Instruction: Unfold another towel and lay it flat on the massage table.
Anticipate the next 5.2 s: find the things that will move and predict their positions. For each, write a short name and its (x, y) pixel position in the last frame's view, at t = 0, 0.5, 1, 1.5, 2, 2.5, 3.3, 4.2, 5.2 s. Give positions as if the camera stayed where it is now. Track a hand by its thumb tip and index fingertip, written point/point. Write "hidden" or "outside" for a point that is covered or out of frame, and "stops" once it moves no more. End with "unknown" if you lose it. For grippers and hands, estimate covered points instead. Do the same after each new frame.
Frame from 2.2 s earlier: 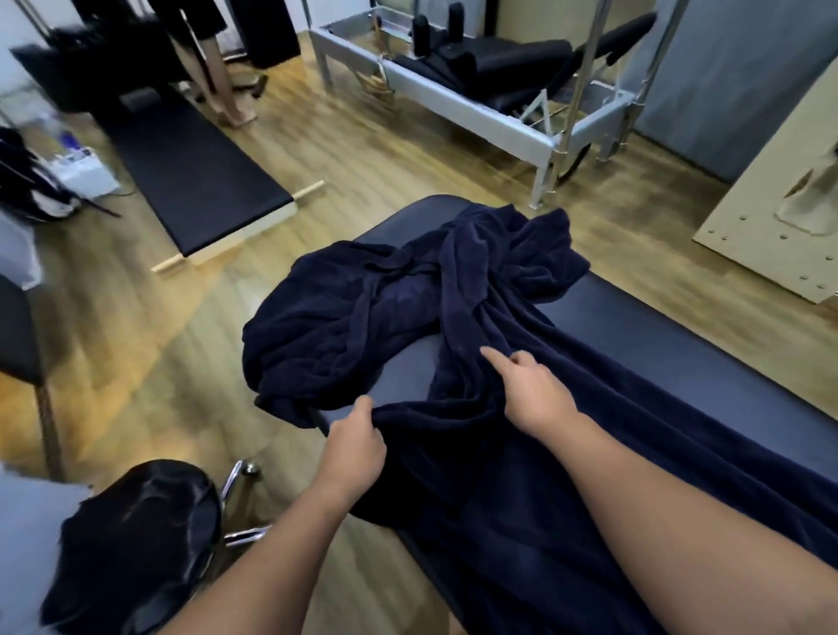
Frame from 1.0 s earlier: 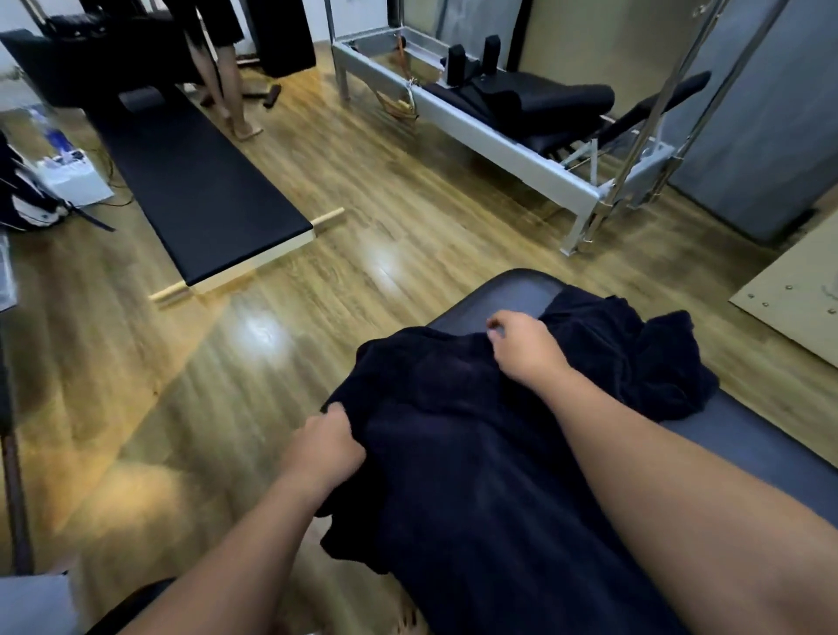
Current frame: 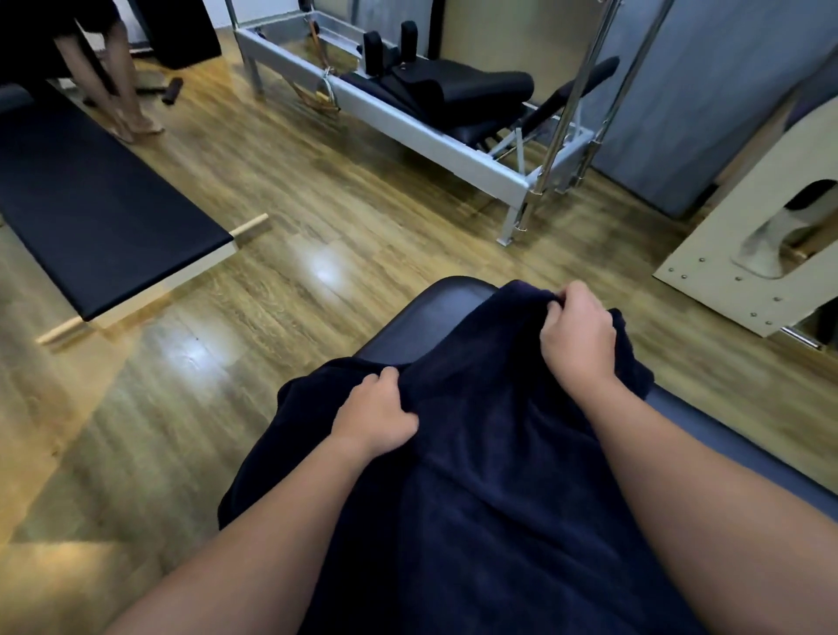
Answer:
navy towel with white logo: (498, 504) (528, 504) (667, 581) (740, 578) outside outside outside outside outside
left hand: (409, 415)/(399, 394) (471, 389)/(474, 365) (626, 431)/(647, 412) (669, 387)/(682, 371) (749, 618)/(763, 518) outside outside outside outside
right hand: (559, 298)/(560, 302) (541, 360)/(534, 341) (821, 524)/(801, 507) outside outside/(836, 597) outside outside outside outside

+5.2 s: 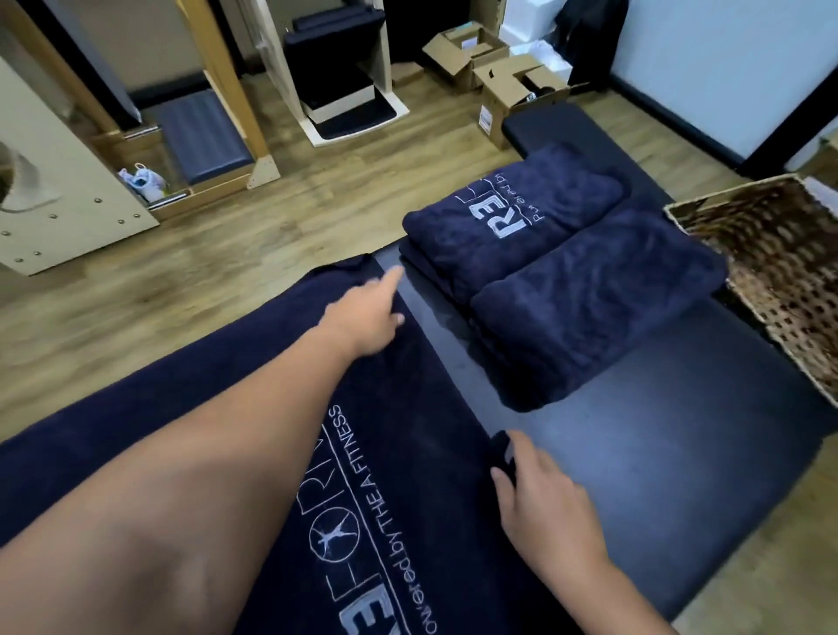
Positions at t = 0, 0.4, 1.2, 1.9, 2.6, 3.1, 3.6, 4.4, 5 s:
navy towel with white logo: (262, 484) (182, 563) outside outside outside outside outside outside hidden
left hand: (397, 316)/(395, 276) (378, 471)/(380, 433) outside outside outside unknown
right hand: (491, 471)/(503, 433) outside/(563, 554) outside outside outside outside unknown

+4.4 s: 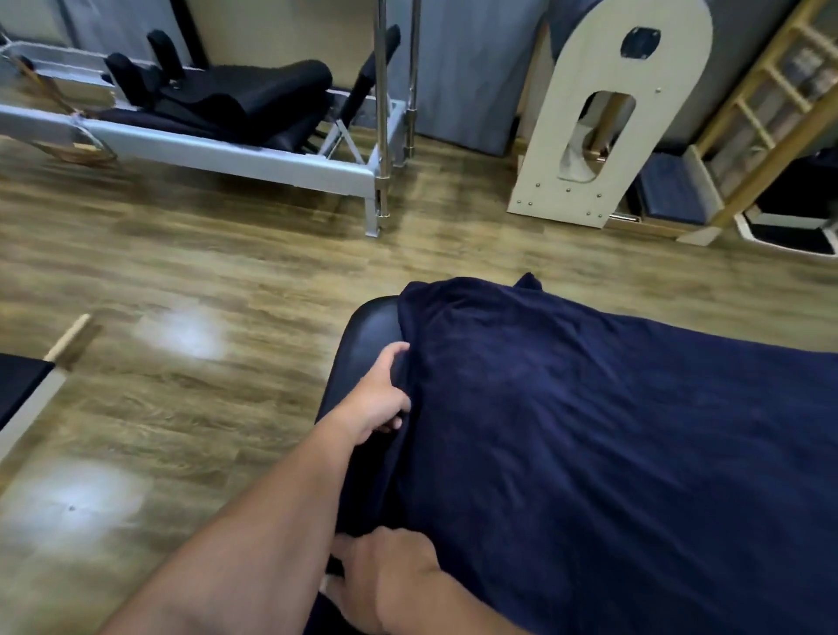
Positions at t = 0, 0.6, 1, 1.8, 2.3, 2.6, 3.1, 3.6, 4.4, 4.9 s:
navy towel with white logo: (642, 471) (776, 548) outside outside outside outside outside outside outside outside
left hand: (401, 405)/(415, 353) (470, 371)/(469, 316) (607, 377)/(578, 302) outside outside outside outside outside outside outside
right hand: (313, 569)/(333, 538) (545, 607)/(525, 592) outside outside outside outside outside outside outside outside

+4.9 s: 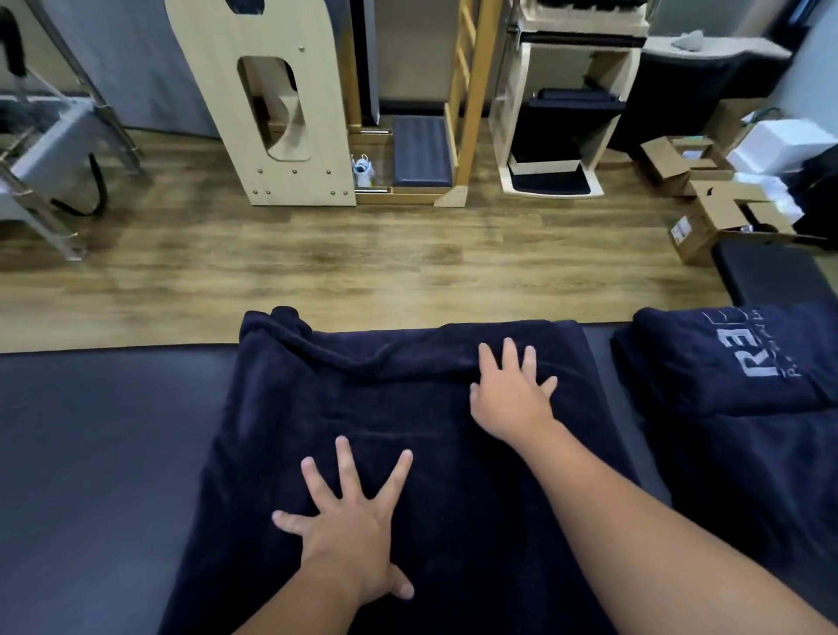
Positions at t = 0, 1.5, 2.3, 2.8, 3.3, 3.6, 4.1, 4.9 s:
navy towel with white logo: (419, 498) (434, 477) (396, 453) (362, 456) (352, 467) (358, 483) (364, 520) outside
left hand: (415, 584)/(404, 447) (404, 501)/(380, 382) (275, 294)/(261, 305) (196, 284)/(174, 279) (175, 315)/(156, 319) (171, 331)/(192, 316) (109, 522)/(123, 492) outside
right hand: (476, 384)/(487, 344) (383, 398)/(382, 343) (324, 442)/(330, 334) (324, 441)/(330, 335) (324, 440)/(329, 335) (328, 441)/(329, 335) (334, 460)/(321, 396) outside

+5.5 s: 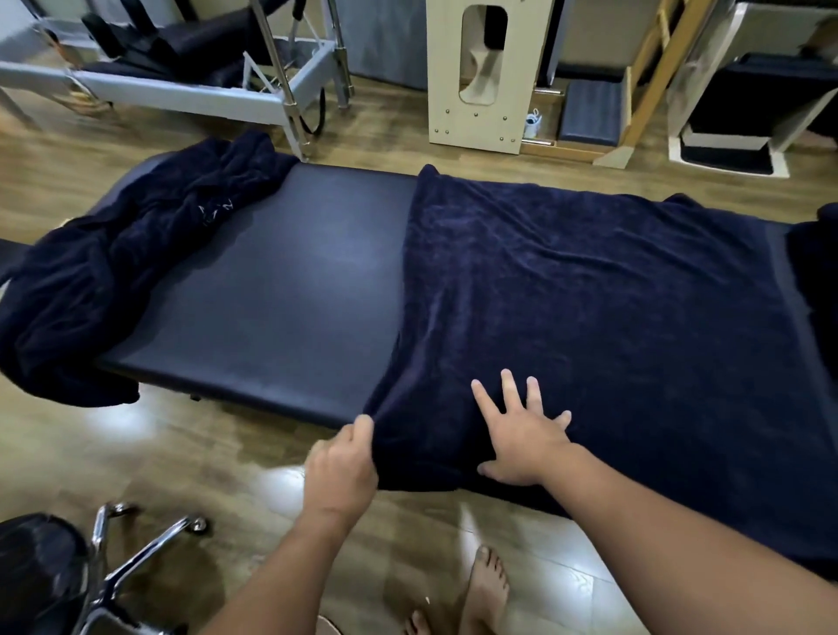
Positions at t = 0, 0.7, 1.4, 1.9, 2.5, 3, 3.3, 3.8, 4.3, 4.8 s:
navy towel with white logo: (602, 340) (570, 346) (568, 334) (581, 342) (577, 331) (563, 284) (564, 276) (576, 268) stops
left hand: (348, 486)/(361, 452) (295, 483)/(326, 470) (436, 439)/(406, 370) (508, 414)/(486, 367) (524, 330)/(522, 284) (577, 239)/(564, 208) (619, 241)/(599, 191) (616, 246)/(604, 188) stops
right hand: (481, 470)/(479, 380) (466, 490)/(477, 385) (574, 495)/(618, 428) (715, 483)/(747, 469) (613, 348)/(634, 308) (634, 247)/(658, 223) (676, 209)/(685, 210) (733, 208)/(734, 207) (702, 199)/(703, 213) (699, 249)/(720, 231)

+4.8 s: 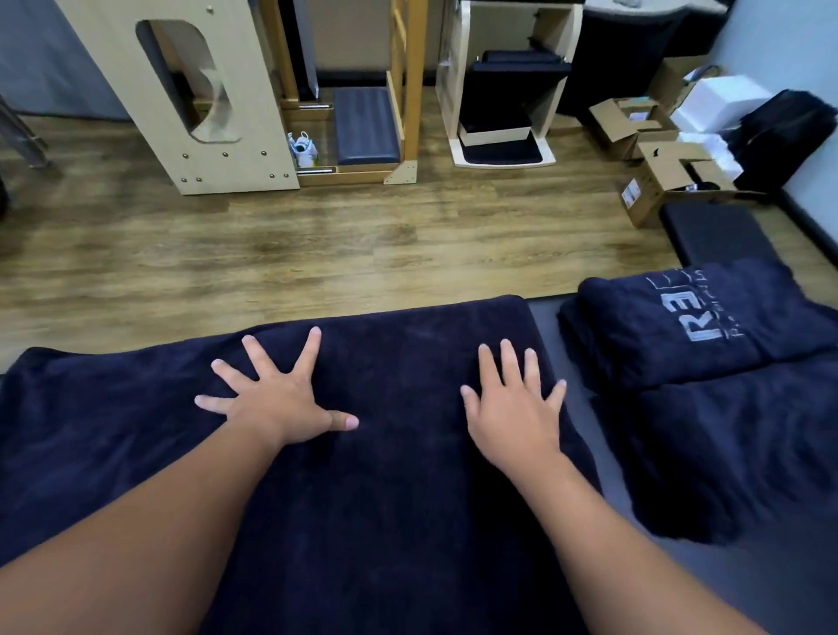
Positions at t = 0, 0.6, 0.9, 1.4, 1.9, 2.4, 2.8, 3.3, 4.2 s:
navy towel with white logo: (301, 491) (301, 606) outside outside outside outside (272, 632) (307, 488) (288, 587)
left hand: (362, 415)/(312, 325) outside/(429, 576) outside outside outside outside outside (19, 545)/(37, 492) outside
right hand: (466, 388)/(486, 346) (484, 618)/(506, 525) outside outside outside outside (591, 604)/(562, 579) (497, 415)/(477, 379) outside

